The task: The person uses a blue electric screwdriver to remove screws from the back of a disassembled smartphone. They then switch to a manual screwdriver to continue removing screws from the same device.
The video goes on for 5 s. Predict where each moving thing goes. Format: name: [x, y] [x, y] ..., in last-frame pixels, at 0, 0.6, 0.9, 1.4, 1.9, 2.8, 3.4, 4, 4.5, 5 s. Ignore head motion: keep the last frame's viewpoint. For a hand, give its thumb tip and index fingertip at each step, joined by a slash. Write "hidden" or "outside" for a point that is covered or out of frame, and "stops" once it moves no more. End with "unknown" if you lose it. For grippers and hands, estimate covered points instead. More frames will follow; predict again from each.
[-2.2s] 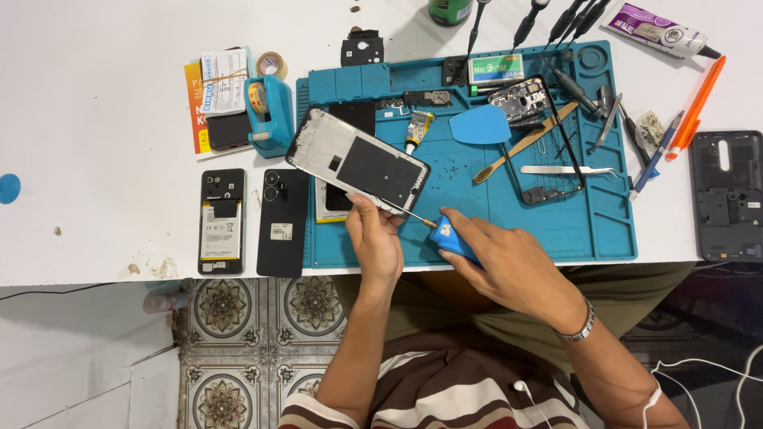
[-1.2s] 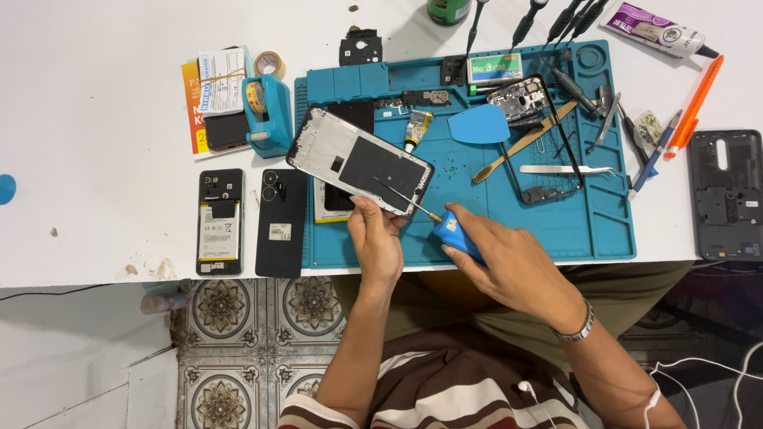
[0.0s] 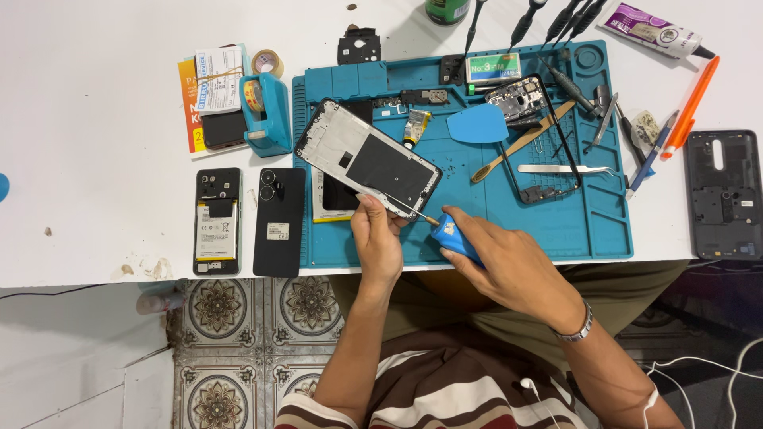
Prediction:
silver and black phone mid-frame: [368, 161] [373, 158] [356, 162] [371, 158] [345, 164] [371, 161] [375, 161] [380, 161] [377, 162] [373, 162]
left hand: [364, 197]/[400, 196] [363, 193]/[399, 190] [347, 194]/[383, 178] [364, 196]/[400, 189] [342, 197]/[378, 175] [368, 199]/[401, 198] [372, 200]/[404, 200] [378, 199]/[410, 199] [378, 201]/[405, 201] [372, 201]/[402, 202]
right hand: [447, 257]/[448, 205] [447, 255]/[448, 207] [448, 252]/[449, 205] [445, 255]/[446, 204] [448, 256]/[447, 207] [446, 248]/[451, 198] [445, 252]/[450, 199] [444, 254]/[449, 200] [446, 245]/[457, 196] [446, 241]/[459, 193]

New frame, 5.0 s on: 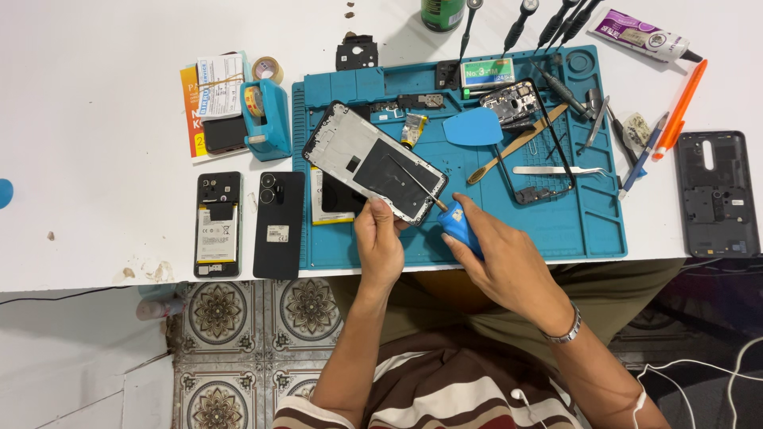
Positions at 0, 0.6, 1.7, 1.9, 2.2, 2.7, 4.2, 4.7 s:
silver and black phone mid-frame: [376, 163] [383, 162] [379, 159] [378, 160] [363, 161] [327, 169] [382, 161] [380, 163]
blue electric screwdriver: [463, 234] [470, 229] [466, 226] [465, 227] [460, 228] [450, 237] stops
left hand: [375, 202]/[404, 202] [386, 201]/[412, 198] [382, 197]/[408, 197] [379, 199]/[407, 199] [359, 197]/[390, 206] [326, 202]/[356, 191] [380, 194]/[406, 205] [386, 195]/[405, 212]
right hand: [448, 241]/[461, 194] [453, 234]/[467, 186] [450, 232]/[464, 184] [450, 233]/[463, 186] [446, 235]/[457, 191] [435, 244]/[447, 198] stops

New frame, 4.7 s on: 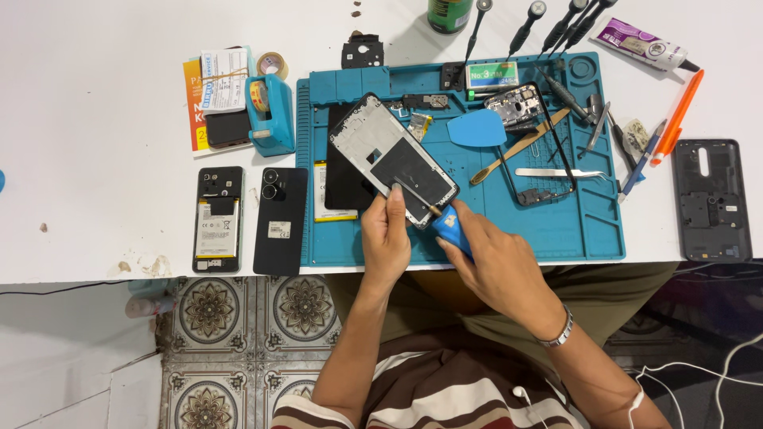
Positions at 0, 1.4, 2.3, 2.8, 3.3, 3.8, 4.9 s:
right hand: [444, 244]/[458, 199] [443, 244]/[453, 200] [446, 235]/[457, 194] [447, 229]/[457, 190] [442, 239]/[452, 196] [441, 243]/[453, 200] [436, 249]/[447, 203]

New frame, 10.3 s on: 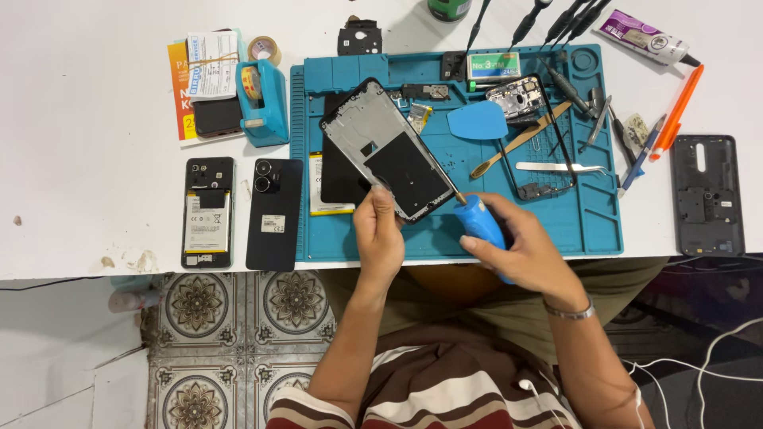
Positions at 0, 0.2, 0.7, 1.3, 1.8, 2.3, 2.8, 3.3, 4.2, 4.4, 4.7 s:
silver and black phone mid-frame: [387, 150] [390, 153] [383, 153] [439, 225] [424, 220] [431, 222] stops
blue electric screwdriver: [486, 235] [491, 241] [511, 233] [538, 232] [548, 236] [546, 224] [555, 240] [551, 240] [540, 233] [541, 239] [545, 233]
left hand: [378, 191]/[397, 215] [377, 187]/[396, 213] [389, 184]/[408, 196] [402, 226]/[432, 201] [424, 223]/[439, 195] [424, 219]/[434, 184] [451, 254]/[450, 212] [448, 253]/[448, 215] [454, 237]/[436, 203] [511, 271]/[482, 203] [557, 268]/[527, 196]
right hand: [464, 241]/[462, 204] [472, 240]/[464, 211] [502, 215]/[479, 195] [537, 199]/[503, 189] [559, 195]/[514, 189] [558, 184]/[513, 180] [566, 200]/[521, 193] [563, 200]/[518, 193] [543, 207]/[510, 187] [541, 227]/[523, 188] [548, 238]/[542, 197]

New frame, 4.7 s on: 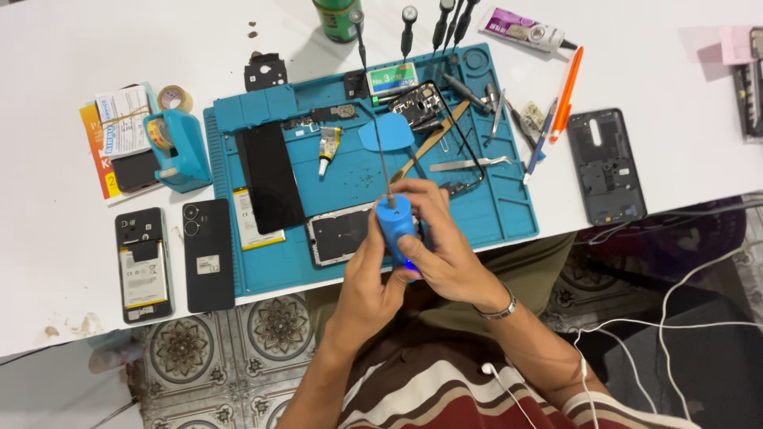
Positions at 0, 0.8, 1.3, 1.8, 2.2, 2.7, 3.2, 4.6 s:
blue electric screwdriver: [401, 236] [384, 233] [374, 226] [378, 229] [380, 230] [383, 222] [382, 221] [373, 216]
small thin metal blade tool: hidden [518, 141] [386, 138] [379, 137] [384, 137] [405, 132] [407, 121] [404, 140]
left hand: [421, 266]/[382, 206] [390, 245]/[375, 195] [381, 243]/[372, 193] [387, 247]/[372, 193] [390, 245]/[371, 189] [396, 244]/[372, 181] [395, 244]/[371, 182] [386, 227]/[369, 177]
right hand: [396, 242]/[392, 204] [530, 142]/[536, 145] [388, 127]/[373, 131] [383, 130]/[368, 140] [388, 133]/[375, 141] [411, 129]/[399, 143] [412, 123]/[400, 139] [394, 156]/[392, 133]

